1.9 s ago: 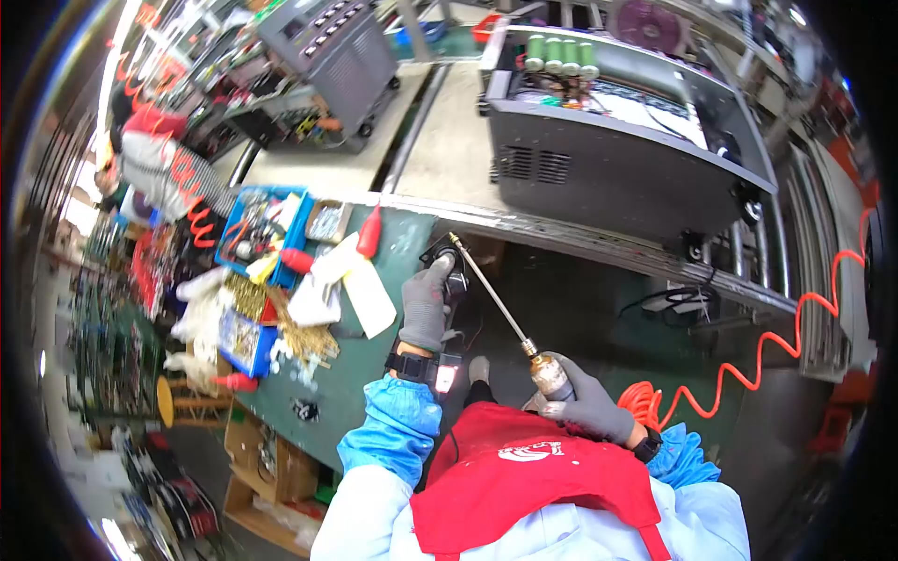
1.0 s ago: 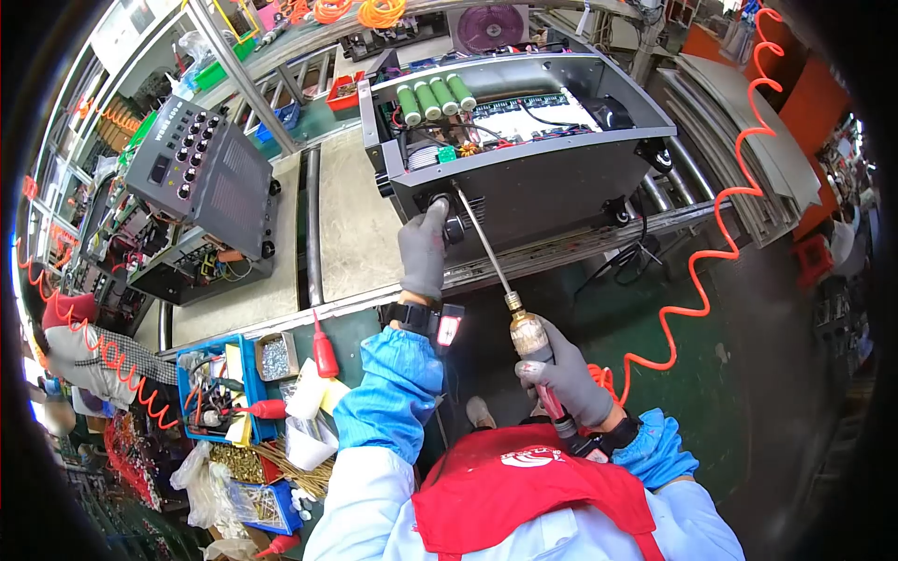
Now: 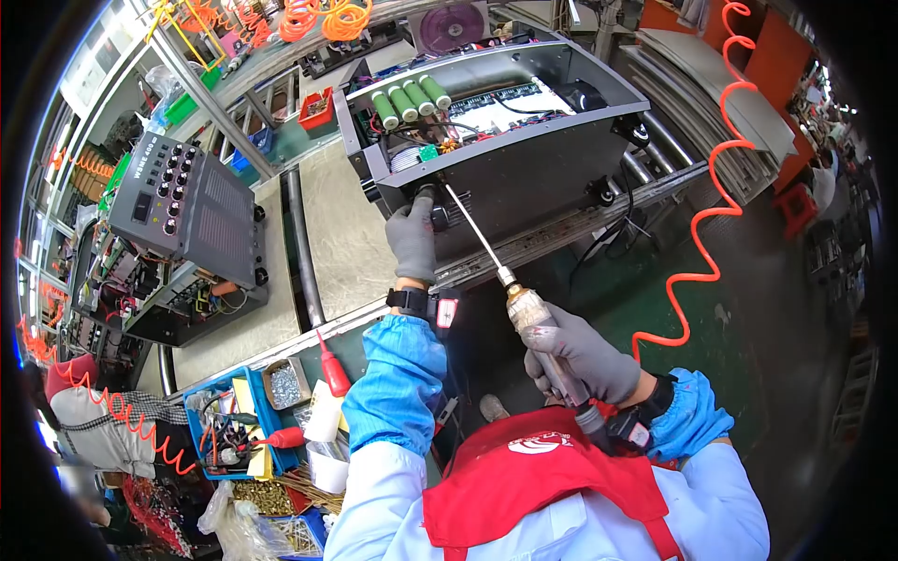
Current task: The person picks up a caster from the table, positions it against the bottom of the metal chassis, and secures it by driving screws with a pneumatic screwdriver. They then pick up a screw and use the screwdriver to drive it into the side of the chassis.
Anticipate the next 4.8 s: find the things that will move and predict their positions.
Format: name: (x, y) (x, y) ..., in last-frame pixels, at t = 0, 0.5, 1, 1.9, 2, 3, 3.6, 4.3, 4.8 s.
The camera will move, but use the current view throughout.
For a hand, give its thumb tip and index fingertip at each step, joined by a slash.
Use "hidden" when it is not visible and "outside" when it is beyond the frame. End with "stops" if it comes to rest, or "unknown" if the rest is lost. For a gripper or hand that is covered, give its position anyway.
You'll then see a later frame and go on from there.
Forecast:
pneumatic screwdriver: (529, 314) (539, 377) (530, 388) (532, 380) (533, 379) (501, 337) (461, 357) (446, 357) (488, 394)
left hand: (425, 192)/(431, 210) (397, 250)/(409, 245) (386, 264)/(397, 261) (397, 268)/(409, 268) (397, 268)/(409, 265) (475, 311)/(488, 331) (456, 339)/(474, 356) (434, 339)/(461, 353) (406, 333)/(410, 325)
right hand: (524, 338)/(519, 322) (537, 418)/(535, 358) (527, 429)/(527, 371) (531, 419)/(532, 362) (537, 412)/(529, 365) (492, 365)/(492, 323) (448, 376)/(452, 348) (433, 377)/(439, 359) (477, 431)/(482, 378)

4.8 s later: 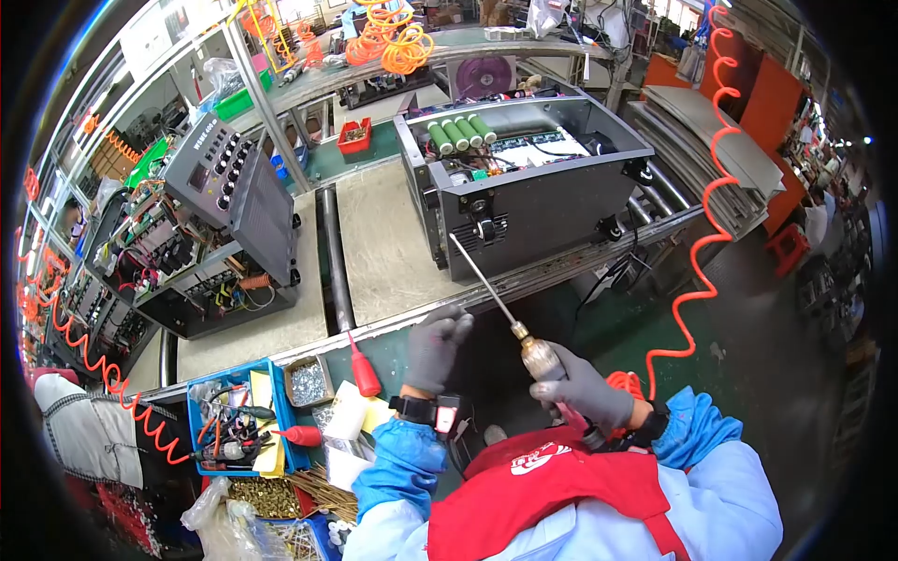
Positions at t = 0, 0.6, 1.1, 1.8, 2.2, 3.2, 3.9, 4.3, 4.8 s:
pneumatic screwdriver: (540, 360) (560, 384) (568, 375) (580, 336) (578, 334) (540, 397) (564, 374) (560, 395) (579, 390)
left hand: (460, 318)/(462, 313) (435, 274)/(453, 282) (451, 266)/(473, 275) (485, 241)/(501, 236) (491, 285)/(500, 284) (276, 496)/(262, 498) (255, 507)/(244, 503) (236, 493)/(231, 486) (436, 321)/(441, 325)
right hand: (534, 390)/(531, 352) (561, 414)/(555, 369) (571, 406)/(569, 358) (586, 362)/(567, 332) (579, 358)/(569, 327) (553, 418)/(533, 392) (569, 393)/(561, 369) (568, 417)/(553, 388) (589, 417)/(572, 377)

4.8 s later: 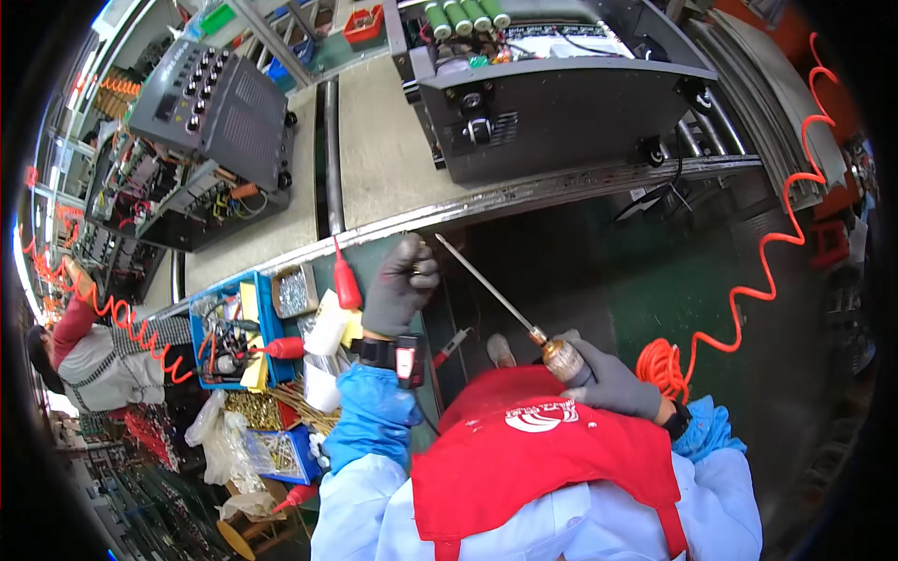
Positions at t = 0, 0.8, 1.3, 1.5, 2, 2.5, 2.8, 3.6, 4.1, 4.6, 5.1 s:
pneumatic screwdriver: (561, 359) (576, 367) (578, 366) (579, 354) (574, 272) (558, 258) (550, 255) (542, 253) (547, 260) (563, 355) (561, 360)
handful of brass screws: (415, 272) (443, 254) (476, 253) (489, 253) (524, 253) hidden hidden hidden hidden (427, 240) hidden
left hand: (403, 244)/(411, 249) (448, 226)/(457, 218) (450, 222)/(454, 211) (454, 206)/(458, 196) (522, 210)/(541, 234) (542, 228)/(551, 243) (541, 228)/(541, 248) (531, 227)/(537, 244) (481, 238)/(493, 227) (419, 207)/(438, 206) (428, 210)/(445, 227)
right hand: (561, 400)/(559, 337) (574, 408)/(579, 343) (585, 404)/(572, 346) (596, 388)/(565, 350) (566, 306)/(565, 256) (546, 284)/(547, 241) (542, 276)/(538, 244) (530, 276)/(533, 241) (532, 293)/(541, 253) (560, 397)/(564, 330) (558, 404)/(563, 338)

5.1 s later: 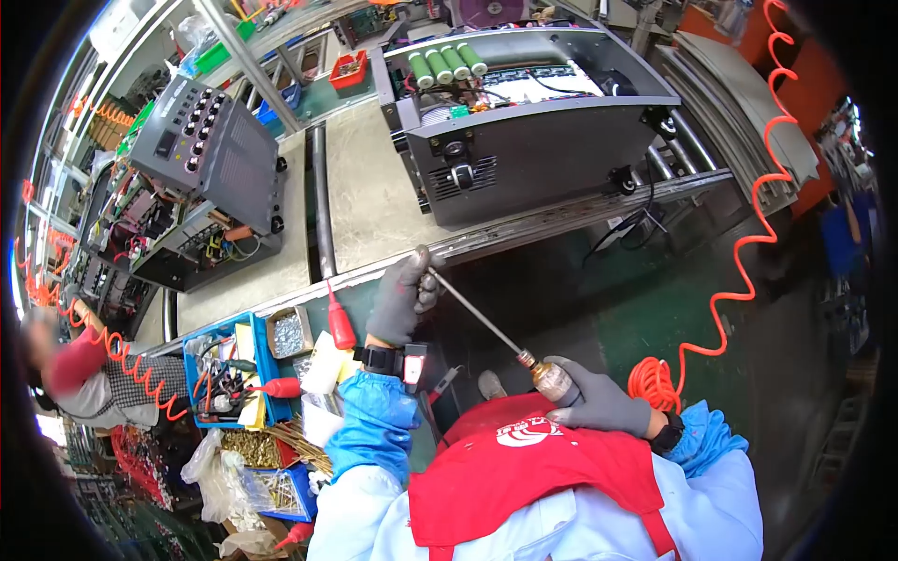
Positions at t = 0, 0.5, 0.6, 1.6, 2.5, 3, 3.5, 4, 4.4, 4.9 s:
pneumatic screwdriver: (550, 380) (561, 385) (556, 384) (538, 349) (525, 341) (498, 307) (479, 301) (472, 294) (458, 291) (448, 290)
left hand: (419, 250)/(435, 266) (432, 267)/(426, 280) (429, 261)/(425, 274) (417, 228)/(432, 224) (409, 217)/(425, 217) (480, 286)/(498, 306) (466, 289)/(483, 306) (458, 281)/(475, 301) (443, 277)/(461, 296) (435, 276)/(452, 294)
right hand: (550, 420)/(550, 360) (571, 422)/(537, 390) (565, 418)/(536, 390) (533, 387)/(537, 334) (534, 367)/(517, 335) (481, 328)/(490, 291) (462, 324)/(471, 294) (457, 315)/(465, 288) (439, 313)/(452, 286) (432, 311)/(443, 291)

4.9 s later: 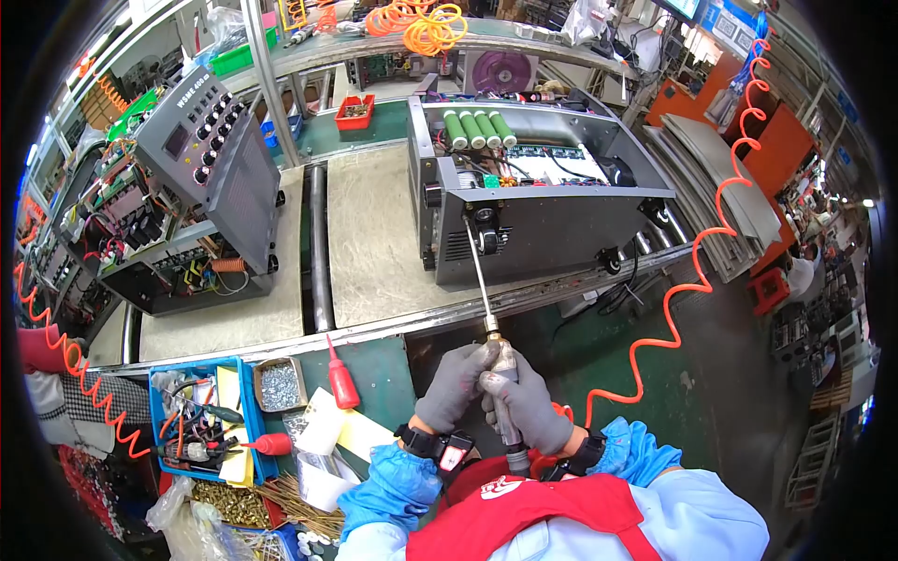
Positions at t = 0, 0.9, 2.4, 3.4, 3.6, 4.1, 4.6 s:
pneumatic screwdriver: (501, 358) (504, 363) (511, 352) (517, 360) (535, 358) (539, 354) (541, 351)
left hand: (495, 345)/(502, 361) (495, 349)/(505, 366) (503, 341)/(511, 356) (510, 346)/(516, 364) (528, 345)/(534, 360) (531, 337)/(537, 356) (535, 337)/(536, 358)
right hand: (490, 377)/(490, 357) (491, 385)/(494, 356) (501, 376)/(498, 352) (503, 385)/(505, 354) (522, 384)/(522, 354) (528, 374)/(525, 346) (531, 371)/(526, 349)

